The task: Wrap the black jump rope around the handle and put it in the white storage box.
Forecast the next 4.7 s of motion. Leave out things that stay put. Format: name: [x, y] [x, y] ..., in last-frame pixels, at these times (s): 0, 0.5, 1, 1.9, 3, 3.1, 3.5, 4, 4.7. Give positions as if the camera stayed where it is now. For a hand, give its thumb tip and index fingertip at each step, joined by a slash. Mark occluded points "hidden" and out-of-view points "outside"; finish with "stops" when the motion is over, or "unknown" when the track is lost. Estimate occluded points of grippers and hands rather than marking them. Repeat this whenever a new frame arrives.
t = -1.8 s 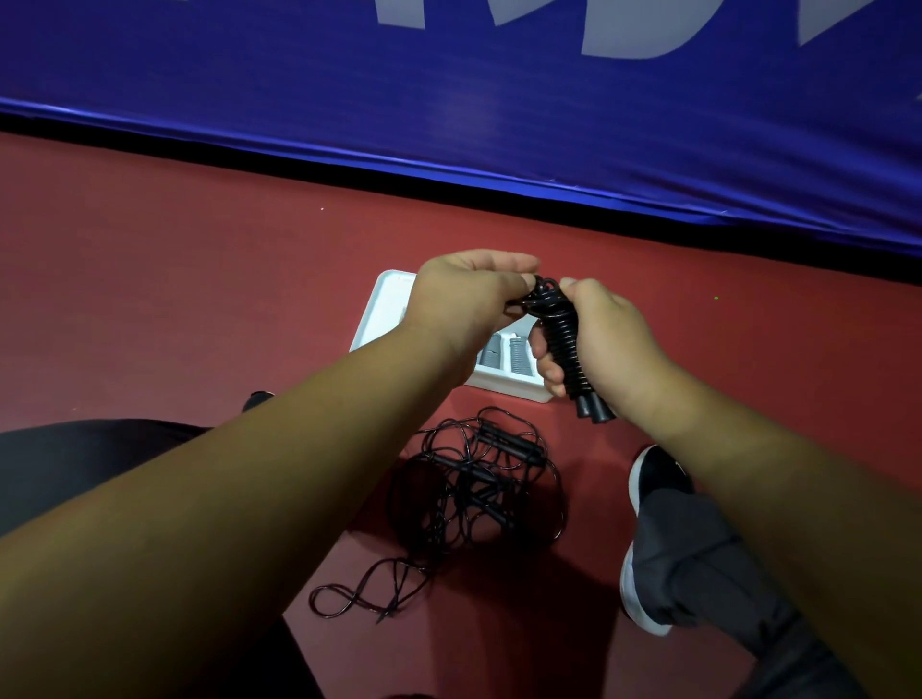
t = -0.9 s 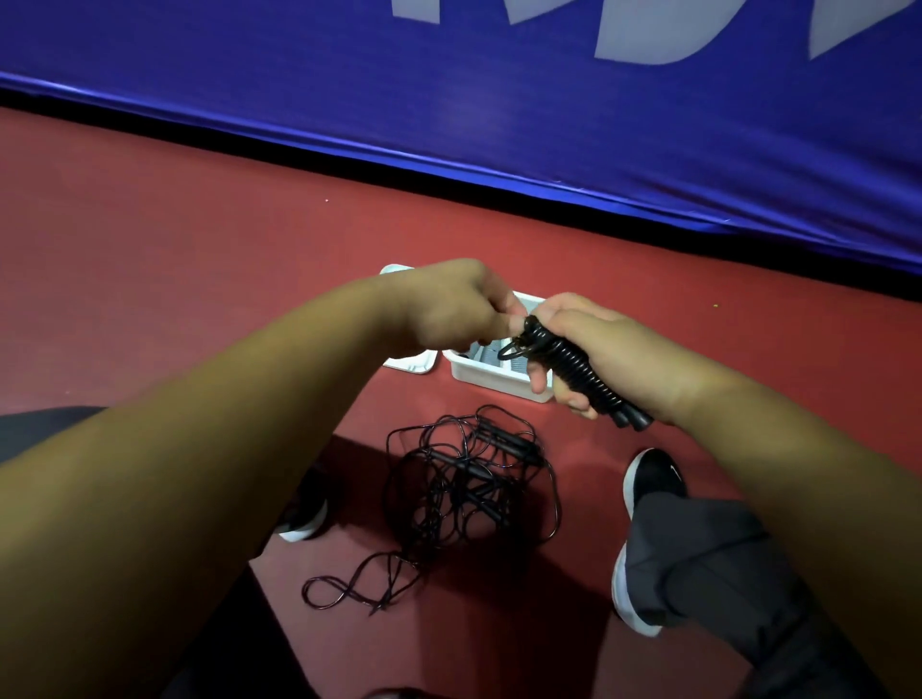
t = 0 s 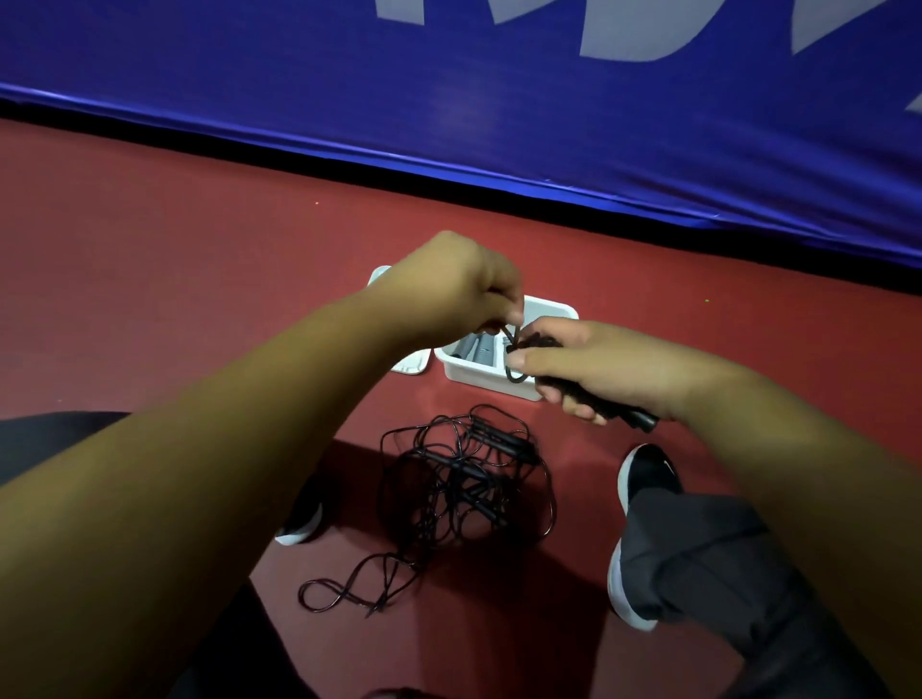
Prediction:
black jump rope: [575, 385] [572, 381] [555, 360] [541, 337] [532, 354] stops
black jump rope: [500, 441] [500, 441] [500, 441] [500, 441] [500, 441] [500, 441] [493, 441] [480, 443] [482, 427]
left hand: [513, 310]/[512, 314] [520, 328]/[519, 317] [502, 279]/[500, 285] [479, 305]/[481, 311] [440, 388]/[455, 387] [441, 413]/[450, 415] [473, 449]/[496, 427] [429, 438]/[437, 424] [438, 407]/[443, 396]
right hand: [507, 359]/[512, 361] [508, 350]/[513, 352] [505, 345]/[521, 325] [526, 331]/[538, 323] [522, 362]/[516, 367] [511, 379]/[505, 385] [508, 438]/[492, 425] [503, 458]/[496, 442] [495, 442]/[490, 438]

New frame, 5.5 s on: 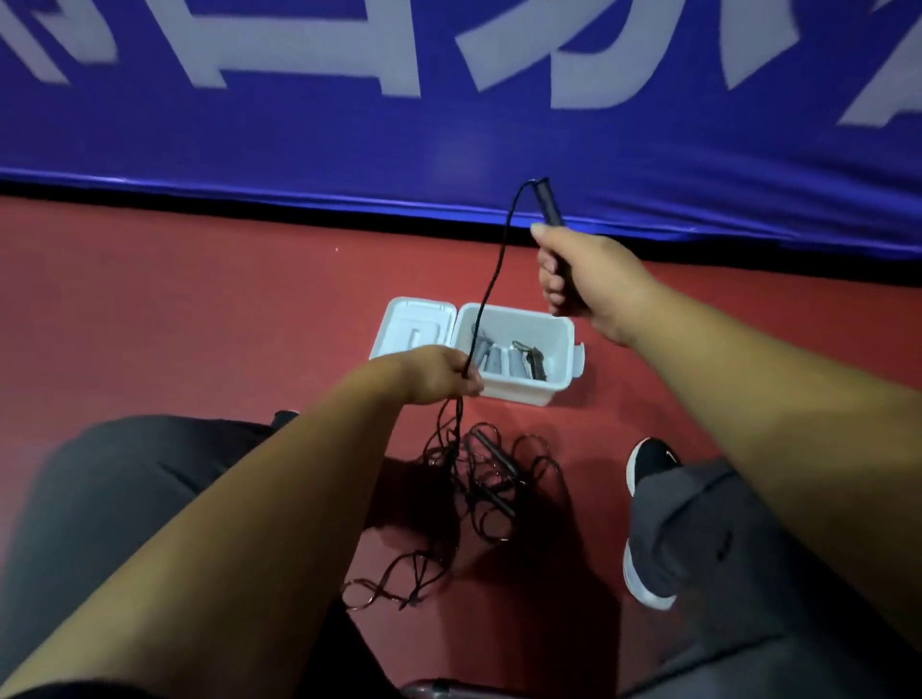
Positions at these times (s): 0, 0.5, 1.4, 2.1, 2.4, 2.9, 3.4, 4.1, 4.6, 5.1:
black jump rope: [519, 281] [557, 285] [598, 249] [566, 286] [556, 279] [582, 289] [579, 291] [589, 268] [583, 300] [582, 289]
left hand: [474, 390]/[475, 394] [489, 205]/[493, 222] [538, 320]/[538, 331] [520, 260]/[528, 269] [524, 252]/[533, 257] [439, 188]/[454, 184] [472, 174]/[494, 171] [426, 252]/[433, 253] [471, 178]/[497, 183] [425, 276]/[422, 280]
right hand: [529, 230]/[551, 263] [538, 304]/[535, 297] [600, 187]/[592, 194] [542, 290]/[538, 274] [540, 279]/[536, 277] [614, 290]/[598, 279] [596, 288]/[594, 291] [571, 237]/[552, 243] [539, 293]/[548, 297] [549, 295]/[557, 296]

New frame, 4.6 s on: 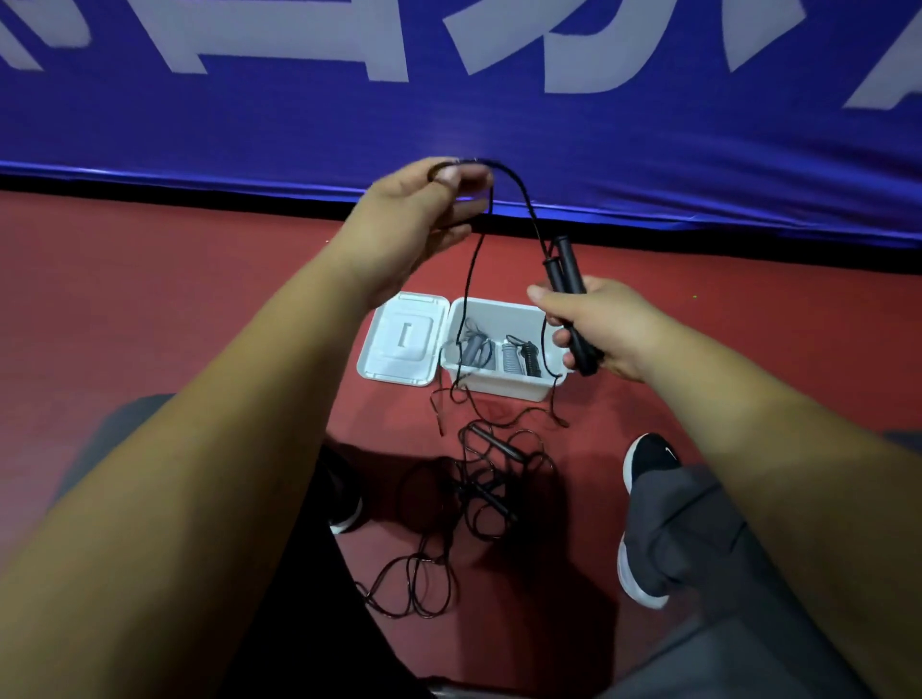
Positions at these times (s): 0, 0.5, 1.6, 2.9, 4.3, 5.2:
black jump rope: [572, 303] [573, 291] [538, 284] [543, 257] [531, 271] [580, 226]
left hand: [453, 174]/[481, 179] [408, 277]/[407, 280] [485, 246]/[501, 254] [479, 237]/[491, 233] [520, 209]/[503, 196] [498, 332]/[527, 316]
right hand: [527, 294]/[538, 297] [539, 296]/[547, 297] [531, 326]/[541, 282] [540, 278]/[552, 290] [495, 303]/[502, 300] [541, 253]/[531, 237]

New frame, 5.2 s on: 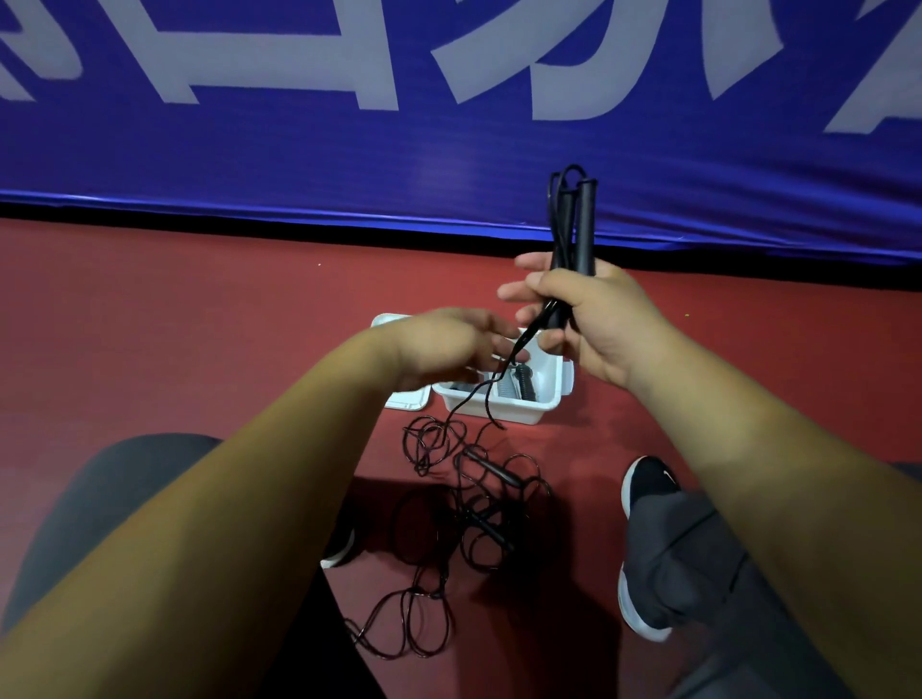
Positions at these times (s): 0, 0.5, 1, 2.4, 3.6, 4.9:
black jump rope: [569, 257] [614, 234] [558, 258] [537, 315] [571, 264] [503, 341]
left hand: [489, 363]/[518, 346] [519, 354]/[512, 352] [451, 320]/[448, 329] [468, 362]/[461, 383] [486, 345]/[491, 362] [489, 283]/[476, 288]
right hand: [531, 284]/[520, 269] [572, 258]/[569, 247] [522, 292]/[527, 283] [538, 358]/[535, 333] [556, 251]/[561, 277] [505, 398]/[489, 366]

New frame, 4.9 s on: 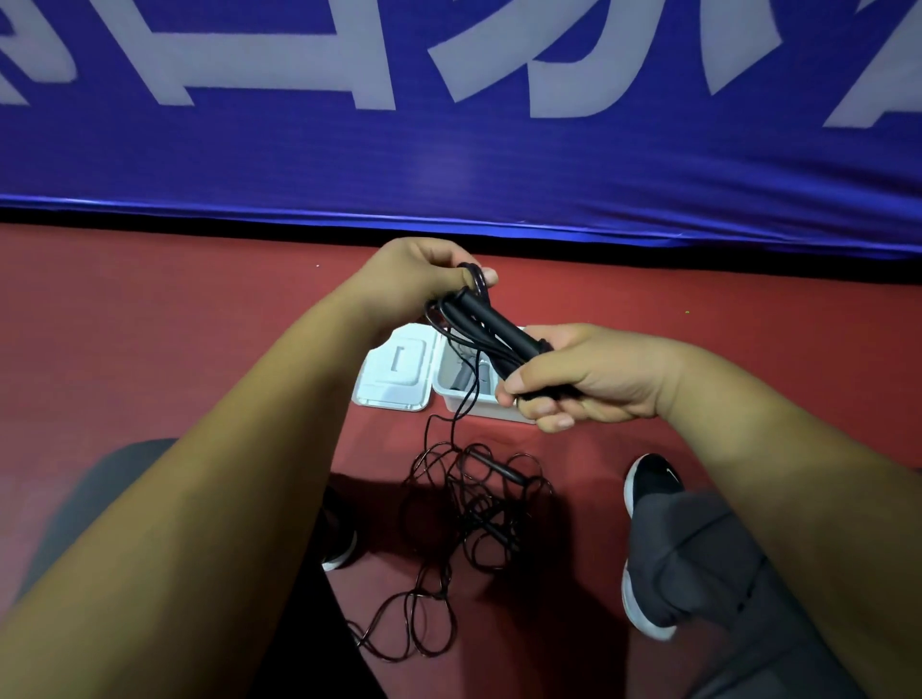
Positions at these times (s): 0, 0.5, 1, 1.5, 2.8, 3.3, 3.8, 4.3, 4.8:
black jump rope: [504, 342] [500, 377] [523, 362] [521, 339] [541, 290] [561, 274] [530, 299] [520, 329] [528, 336]
left hand: [490, 283]/[477, 289] [506, 329]/[511, 327] [489, 355]/[496, 362] [468, 344]/[460, 361] [471, 362]/[484, 352] [478, 321]/[488, 315] [495, 252]/[493, 282] [505, 287]/[496, 294] [504, 281]/[493, 292]
right hand: [507, 399]/[491, 367] [517, 421]/[496, 388] [535, 390]/[536, 376] [525, 373]/[522, 369] [518, 315]/[532, 315] [555, 258]/[546, 288] [518, 312]/[521, 317] [505, 344]/[510, 342] [508, 325]/[504, 348]

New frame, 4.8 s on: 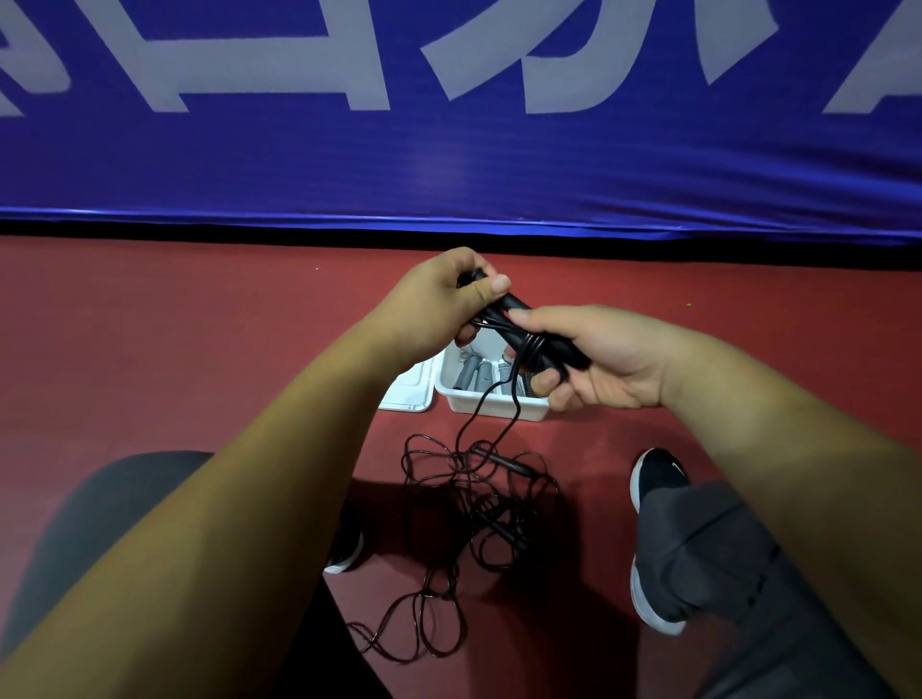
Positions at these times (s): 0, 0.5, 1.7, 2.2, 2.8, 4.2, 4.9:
black jump rope: [529, 334] [526, 313] [510, 323] [520, 391] [540, 310] [543, 299] [525, 324]
left hand: [503, 280]/[492, 291] [485, 228]/[497, 283] [464, 339]/[469, 331] [502, 342]/[510, 333] [505, 363]/[482, 369] [480, 348]/[495, 348] [495, 338]/[478, 348]
right hand: [508, 324]/[505, 347] [518, 300]/[516, 325] [507, 340]/[503, 345] [528, 407]/[524, 403] [534, 330]/[534, 336] [531, 285]/[522, 297] [518, 332]/[510, 345]

